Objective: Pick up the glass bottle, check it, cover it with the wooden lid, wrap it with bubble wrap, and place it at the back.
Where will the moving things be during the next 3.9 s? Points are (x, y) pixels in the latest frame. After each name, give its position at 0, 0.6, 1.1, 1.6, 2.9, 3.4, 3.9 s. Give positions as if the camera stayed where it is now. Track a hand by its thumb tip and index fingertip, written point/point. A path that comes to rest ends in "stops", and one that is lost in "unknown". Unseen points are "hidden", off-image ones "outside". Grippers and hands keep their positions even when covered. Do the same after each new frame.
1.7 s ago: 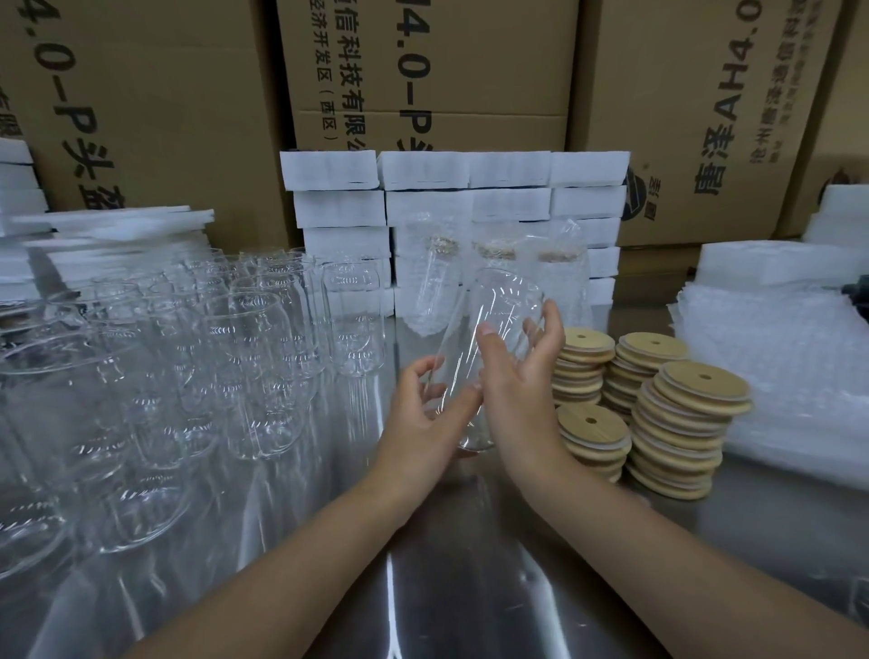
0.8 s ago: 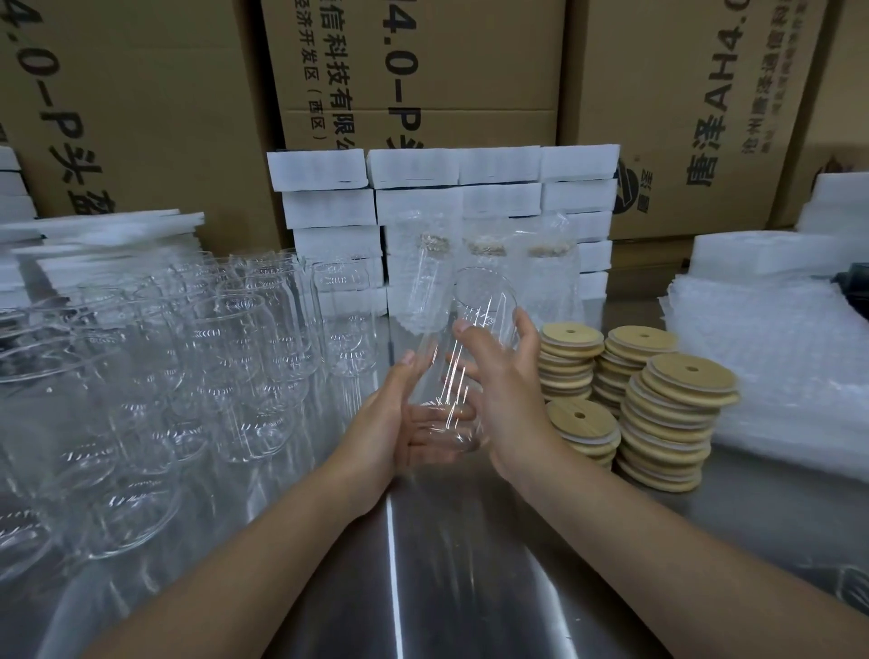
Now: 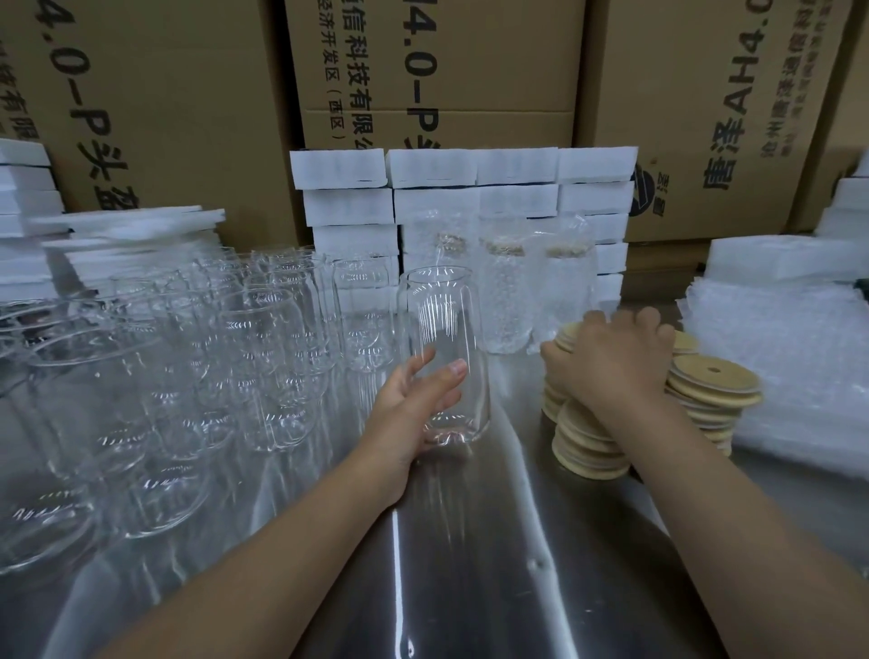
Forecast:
clear glass bottle: (445, 356) (455, 355) (477, 373) (482, 378) (390, 299) (377, 302) (389, 320)
round wooden lid: (576, 334) (563, 273) (496, 294) (493, 303) (384, 227) (369, 228) (365, 233)
bubble wrap bag: (783, 340) (783, 340) (783, 340) (783, 340) (494, 413) (480, 401) (485, 393)
left hand: (481, 373)/(444, 347) (493, 389)/(427, 331) (507, 426)/(458, 346) (506, 425)/(458, 346) (433, 336)/(352, 294) (423, 329)/(342, 293) (433, 331)/(369, 301)
right hand: (548, 335)/(591, 331) (517, 273)/(573, 229) (495, 299)/(481, 273) (496, 285)/(475, 284) (453, 341)/(465, 321) (385, 450)/(430, 421) (446, 380)/(443, 397)

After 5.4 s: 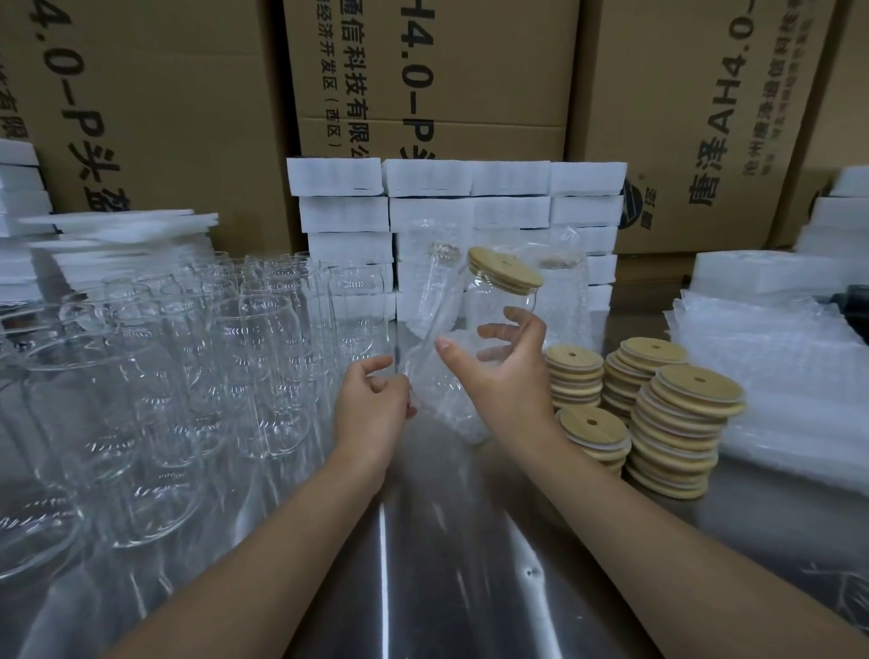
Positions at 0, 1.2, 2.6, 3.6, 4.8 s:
clear glass bottle: (478, 347) (406, 351) (449, 350) (437, 308) (442, 298)
round wooden lid: (504, 269) (393, 295) (454, 303) (438, 259) (443, 256)
bubble wrap bag: (445, 394) (449, 410) (447, 356) (434, 307) (441, 295)
clear glass bottle: (360, 323) (360, 323) (360, 323) (360, 323) (442, 327)
left hand: (397, 380)/(392, 355) (474, 377)/(369, 315) (430, 349)/(419, 303) (474, 433)/(457, 370) (440, 393)/(377, 341)
right hand: (435, 340)/(499, 308) (428, 329)/(461, 288) (402, 369)/(479, 248) (471, 312)/(464, 259) (431, 331)/(446, 323)

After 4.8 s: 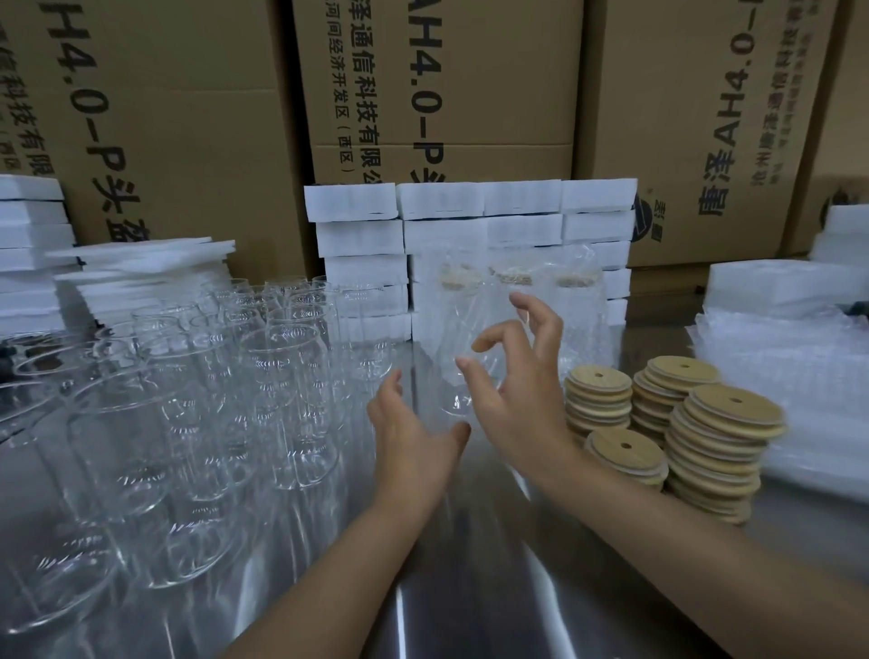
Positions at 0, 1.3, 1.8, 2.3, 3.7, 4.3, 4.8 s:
clear glass bottle: (475, 356) (461, 389) (471, 398) (474, 400) (454, 394) (464, 396) (477, 416)
left hand: (468, 418)/(402, 366) (476, 436)/(431, 398) (466, 453)/(432, 379) (469, 429)/(421, 365) (470, 427)/(424, 359) (490, 407)/(449, 383) (435, 367)/(511, 406)
right hand: (460, 357)/(476, 349) (442, 419)/(478, 345) (425, 439)/(478, 349) (424, 425)/(482, 356) (442, 419)/(456, 339) (500, 370)/(492, 341) (503, 374)/(474, 370)

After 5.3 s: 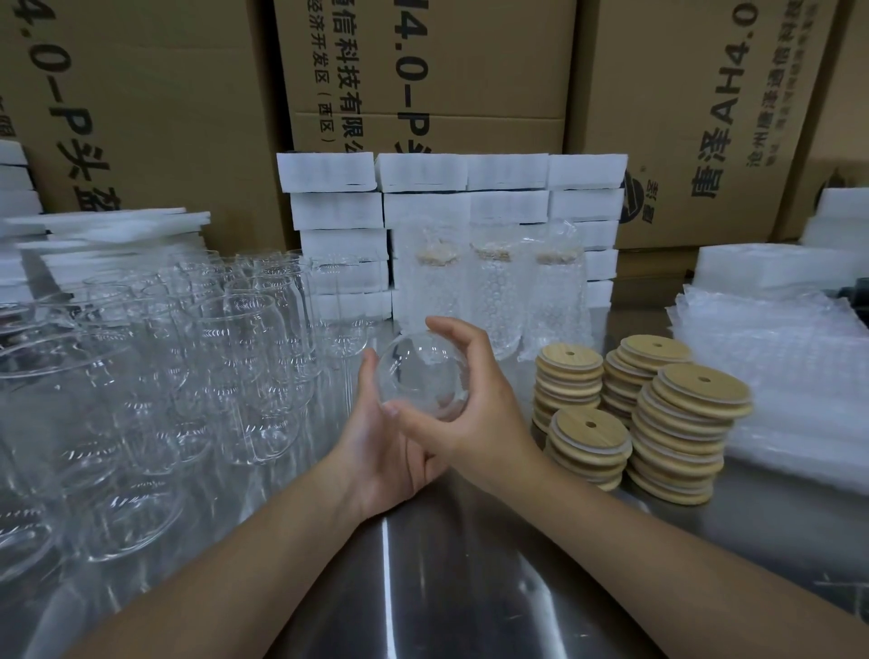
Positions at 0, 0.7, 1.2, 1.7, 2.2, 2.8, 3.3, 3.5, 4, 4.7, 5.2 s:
clear glass bottle: (422, 379) (445, 379) (448, 380) (447, 379) (445, 377) (425, 363) (436, 367) (443, 363) (445, 369) (444, 373) (444, 377)
left hand: (375, 340)/(465, 375) (400, 343)/(481, 409) (401, 343)/(484, 406) (402, 346)/(483, 406) (402, 347)/(480, 411) (391, 340)/(445, 350) (428, 349)/(443, 357) (416, 352)/(441, 355) (464, 360)/(419, 337) (451, 352)/(431, 337) (449, 367)/(428, 370)
right hand: (382, 411)/(421, 320) (408, 370)/(452, 326) (431, 349)/(450, 325) (449, 329)/(449, 324) (479, 327)/(447, 320) (454, 334)/(452, 305) (439, 331)/(457, 307) (457, 320)/(464, 311) (457, 330)/(481, 286) (436, 342)/(480, 295) (435, 340)/(473, 293)

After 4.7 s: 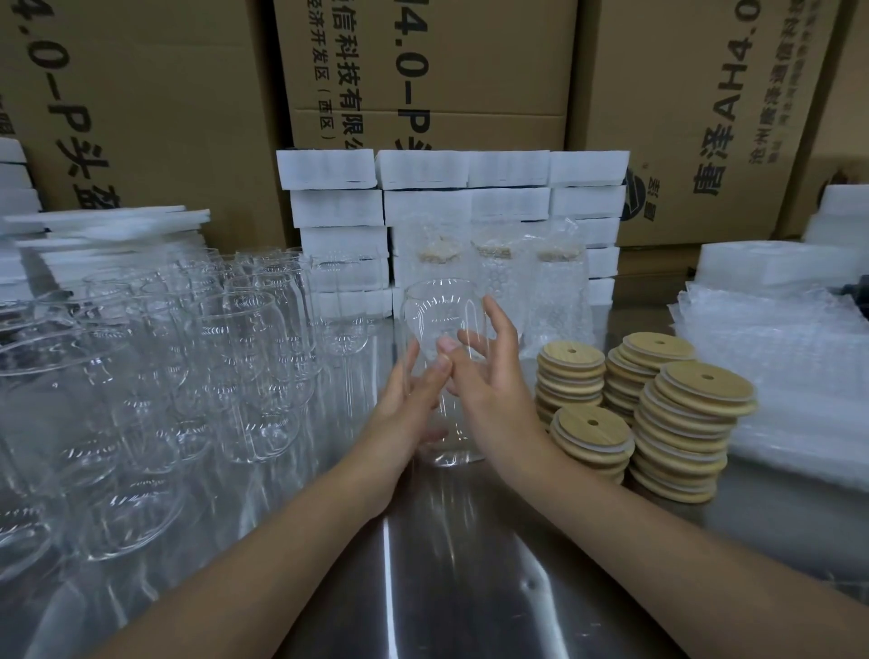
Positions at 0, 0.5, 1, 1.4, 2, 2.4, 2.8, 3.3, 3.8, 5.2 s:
clear glass bottle: (445, 371) (445, 374) (456, 370) (444, 389) (425, 384) (437, 385) (457, 390) (461, 396) (464, 398) (386, 347)
round wooden lid: (572, 355) (572, 355) (572, 355) (572, 355) (570, 354) (531, 296) (485, 291) (460, 303) (462, 312) (353, 271)
bubble wrap bag: (775, 348) (775, 348) (775, 348) (775, 348) (775, 348) (775, 348) (775, 348) (775, 348) (775, 348) (606, 302)
left hand: (452, 349)/(431, 335) (450, 365)/(429, 367) (413, 350)/(449, 368) (459, 380)/(449, 372) (453, 373)/(417, 352) (478, 380)/(432, 349) (495, 411)/(452, 353) (494, 419)/(462, 358) (501, 423)/(464, 361) (436, 339)/(381, 313)
right hand: (437, 340)/(481, 292) (436, 337)/(474, 290) (450, 329)/(481, 288) (472, 312)/(474, 296) (538, 358)/(554, 335) (490, 295)/(538, 244) (479, 297)/(497, 287) (460, 302)/(460, 289) (458, 314)/(462, 297) (514, 289)/(512, 268)

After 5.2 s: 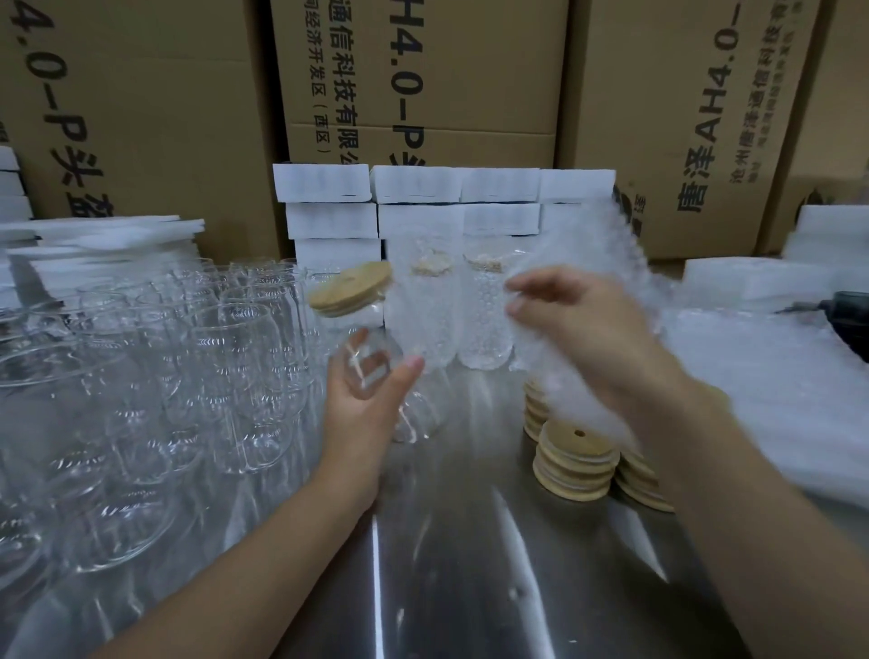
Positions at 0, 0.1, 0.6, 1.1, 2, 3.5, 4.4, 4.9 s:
clear glass bottle: (380, 360) (347, 348) (352, 349) (354, 353) (376, 365) (476, 361) stops
round wooden lid: (350, 288) (311, 279) (317, 279) (308, 282) (317, 295) (507, 284) (490, 285) (500, 292)
bubble wrap bag: (591, 319) (539, 404) (468, 413) (477, 404) (483, 400) (462, 406) (462, 415) (456, 415)
left hand: (429, 353)/(375, 326) (395, 336)/(336, 314) (391, 342)/(322, 311) (384, 339)/(330, 317) (385, 345)/(382, 337) (418, 375)/(436, 393) (434, 415)/(426, 374) (414, 399)/(431, 365)
right hand: (504, 305)/(503, 285) (450, 362)/(442, 352) (405, 485)/(425, 455) (412, 469)/(428, 460) (449, 395)/(455, 412) (442, 347)/(516, 301) stops

